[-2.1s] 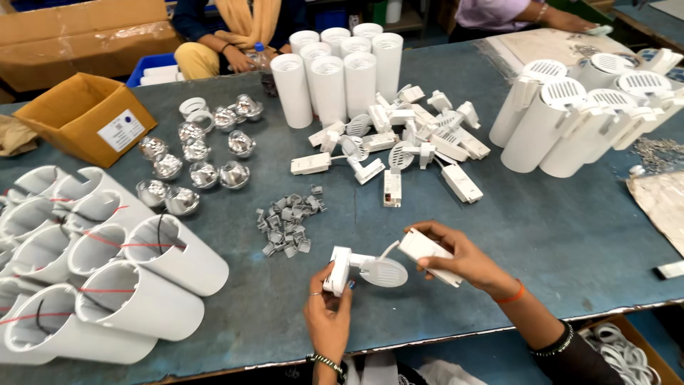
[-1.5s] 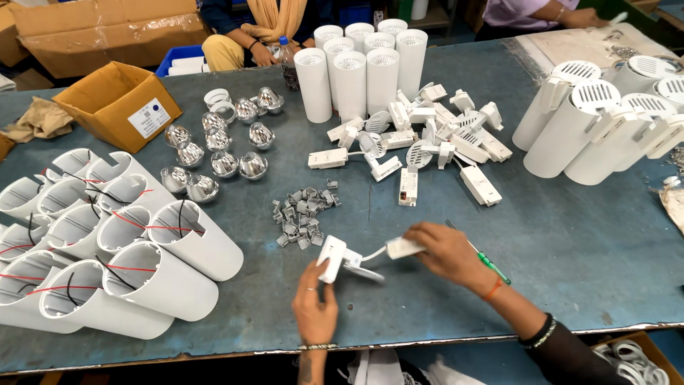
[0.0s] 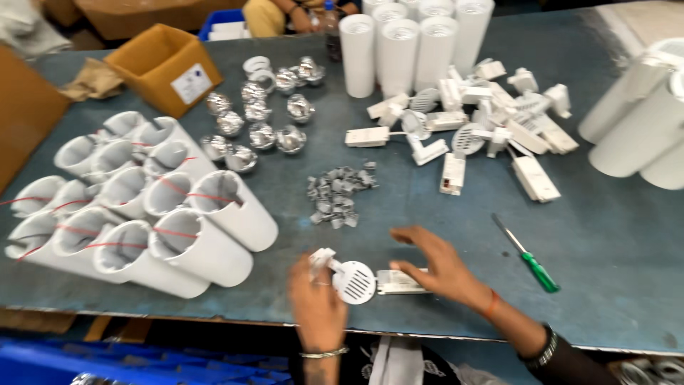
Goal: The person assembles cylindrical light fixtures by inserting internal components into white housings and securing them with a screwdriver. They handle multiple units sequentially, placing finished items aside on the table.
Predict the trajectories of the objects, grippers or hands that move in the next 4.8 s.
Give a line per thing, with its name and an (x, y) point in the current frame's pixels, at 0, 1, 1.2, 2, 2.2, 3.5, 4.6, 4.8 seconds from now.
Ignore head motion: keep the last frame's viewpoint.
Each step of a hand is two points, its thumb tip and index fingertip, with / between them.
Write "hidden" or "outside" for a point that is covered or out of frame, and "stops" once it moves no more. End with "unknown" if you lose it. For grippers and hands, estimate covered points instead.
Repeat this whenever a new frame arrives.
white driver assembly with vented round cap and track adapter: (355, 282) (357, 280) (356, 281) (366, 291) (366, 291) (476, 236) stops
white cylindrical housing with red and black wires: (236, 211) (432, 198) (471, 203) (315, 299) (307, 318) (340, 253) (346, 245) (344, 236)
left hand: (330, 285)/(326, 260) (415, 292)/(402, 265) (414, 292)/(400, 265) (361, 317)/(296, 286) (326, 342)/(273, 300) (374, 279)/(380, 230) (390, 279)/(396, 243) (396, 264)/(398, 246)
right hand: (394, 267)/(395, 232) (429, 229)/(447, 172) (458, 232)/(487, 179) (371, 300)/(333, 247) (344, 279)/(302, 248) (429, 287)/(417, 256) (411, 260)/(402, 251) (410, 262)/(405, 256)

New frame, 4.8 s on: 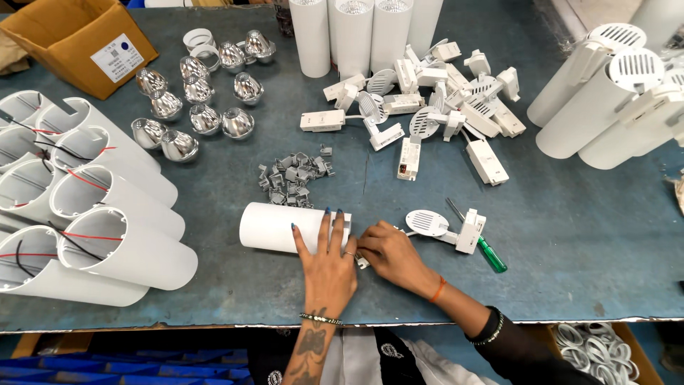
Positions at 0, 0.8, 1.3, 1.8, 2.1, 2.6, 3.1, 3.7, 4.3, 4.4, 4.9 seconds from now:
white cylindrical housing with red and black wires: (294, 230) (293, 230) (296, 223) (290, 236) (290, 240) stops
green-handled screwdriver: (480, 240) (480, 240) (480, 240) (480, 240) (480, 240) (480, 240) (480, 240) (480, 240) (480, 240) (448, 208) (537, 218)
left hand: (349, 257)/(350, 239) (350, 260)/(347, 251) (350, 247)/(350, 235) (343, 266)/(345, 236) (341, 261)/(343, 238) (343, 248)/(342, 241) (342, 258)/(339, 254) stops
right hand: (364, 254)/(359, 248) (367, 257)/(359, 247) (366, 241)/(363, 235) (363, 234)/(364, 229) (363, 238)/(362, 234) (362, 245)/(359, 241) (365, 241)/(360, 235) (358, 254)/(354, 250) (389, 239)/(386, 229) (446, 227)/(448, 218) (536, 230)/(546, 217)

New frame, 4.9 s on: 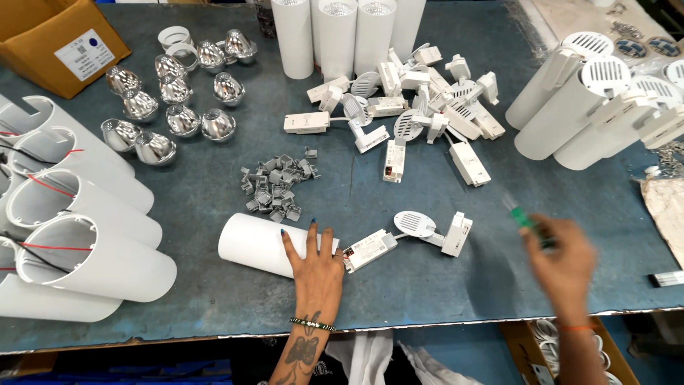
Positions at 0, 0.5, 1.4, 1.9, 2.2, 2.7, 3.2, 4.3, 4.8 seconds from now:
green-handled screwdriver: (522, 218) (505, 206) (352, 241) (347, 245) hidden hidden hidden hidden (370, 253)
left hand: (335, 263)/(335, 256) (334, 261)/(332, 263) (336, 257)/(333, 258) (339, 254)/(333, 254) (338, 252)/(336, 248) (340, 251)/(339, 240) (343, 250)/(344, 237) (342, 258)/(343, 254) (342, 259)/(344, 250)
right hand: (523, 230)/(533, 217) (548, 185)/(522, 181) (359, 190)/(375, 226) (350, 205)/(374, 233) (337, 221)/(367, 240) (340, 222)/(368, 240) (336, 223)/(365, 240) (352, 221)/(374, 238) (363, 255)/(358, 249)

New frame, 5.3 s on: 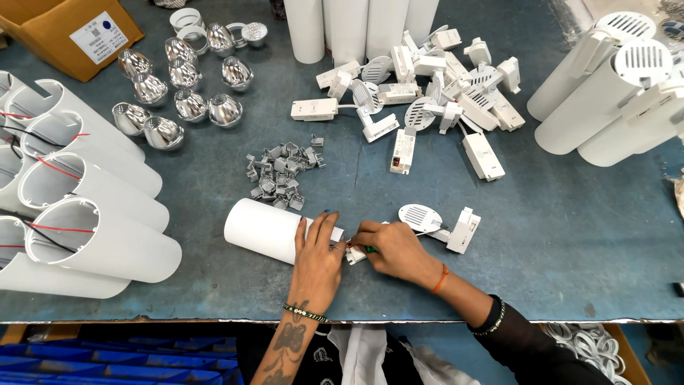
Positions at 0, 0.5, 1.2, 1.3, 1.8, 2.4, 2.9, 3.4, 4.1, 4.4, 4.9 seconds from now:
white driver assembly with vented round cap and track adapter: (420, 218) (413, 221) (413, 221) (413, 221) (413, 221) (413, 221) (413, 221) (413, 229) (415, 232) (386, 251) (386, 251)
white cylindrical housing with red and black wires: (281, 232) (278, 233) (275, 234) (275, 232) (273, 232) (274, 231) (276, 240) (275, 244) (276, 246) (280, 251) (274, 247)
green-handled screwdriver: (369, 249) (379, 229) (351, 239) (347, 238) hidden hidden hidden (389, 201) stops
left hand: (337, 254)/(342, 243) (338, 254)/(337, 254) (338, 255)/(336, 255) (338, 254)/(336, 255) (337, 251)/(336, 249) (341, 248)/(341, 245) (336, 258)/(345, 237) (333, 264)/(332, 252) (335, 269)/(336, 255) (335, 280)/(345, 254) (328, 258)/(326, 230)
right hand: (364, 253)/(352, 246) (363, 229)/(359, 226) (374, 195)/(386, 232) (365, 199)/(384, 233) (351, 210)/(376, 238) (358, 213)/(379, 242) (382, 204)/(395, 212) (356, 274)/(348, 243) (362, 276)/(350, 253) (316, 213)/(309, 202) (354, 203)/(342, 192)

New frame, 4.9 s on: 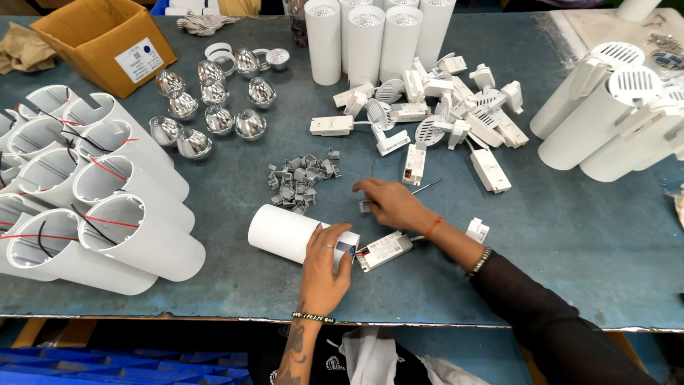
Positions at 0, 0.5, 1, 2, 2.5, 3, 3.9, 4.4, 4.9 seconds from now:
white driver assembly with vented round cap and track adapter: (404, 242) (404, 242) (404, 242) (427, 225) (425, 224) (424, 226) (428, 230) (425, 240) (423, 242)
small grey plastic terminal cover: (366, 205) (364, 224) (374, 230) (366, 255) hidden hidden (365, 262) stops
left hand: (348, 251)/(347, 225) (356, 229)/(356, 215) (365, 236)/(371, 226) (349, 273)/(349, 256) (351, 267)/(348, 263) (351, 268)/(349, 264) (345, 259)/(341, 232) (347, 255)/(341, 231) (349, 250)/(343, 229)
right hand: (371, 205)/(360, 194) (369, 230)/(361, 214) (378, 244)/(371, 217) (372, 262)/(365, 246) (365, 258)/(355, 252) (365, 259)/(358, 256) (367, 278)/(361, 252) (356, 277)/(361, 252) (358, 279)/(360, 259)

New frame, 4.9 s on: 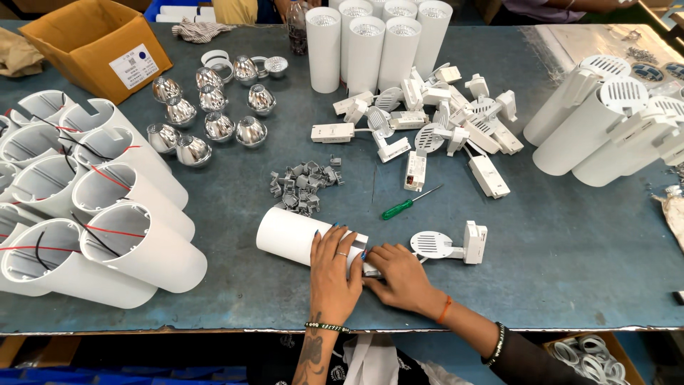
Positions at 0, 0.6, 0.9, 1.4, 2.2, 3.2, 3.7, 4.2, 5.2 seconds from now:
white driver assembly with vented round cap and track adapter: (431, 245) (443, 243) (434, 243) (438, 241) (435, 92) (435, 97) (432, 96) (425, 99) (442, 112)
white cylindrical housing with red and black wires: (310, 241) (317, 240) (315, 240) (319, 238) (405, 240) (414, 250) stops
small grey plastic terminal cover: (371, 268) (375, 272) (372, 270) (376, 265) (471, 213) (450, 224) (446, 225) (439, 224) (467, 221)
left hand: (359, 254)/(352, 233) (364, 260)/(358, 234) (367, 290)/(371, 233) (344, 274)/(377, 228) (439, 240)/(372, 204) (418, 209)/(409, 181) (412, 209)/(404, 181) (408, 211)/(401, 181) (419, 217)/(410, 185)
right hand: (367, 283)/(368, 263) (402, 259)/(391, 244) (471, 246)/(480, 204) (464, 247)/(465, 220) (465, 41)/outside (474, 39)/outside (470, 41)/outside (463, 39)/outside (484, 59)/outside

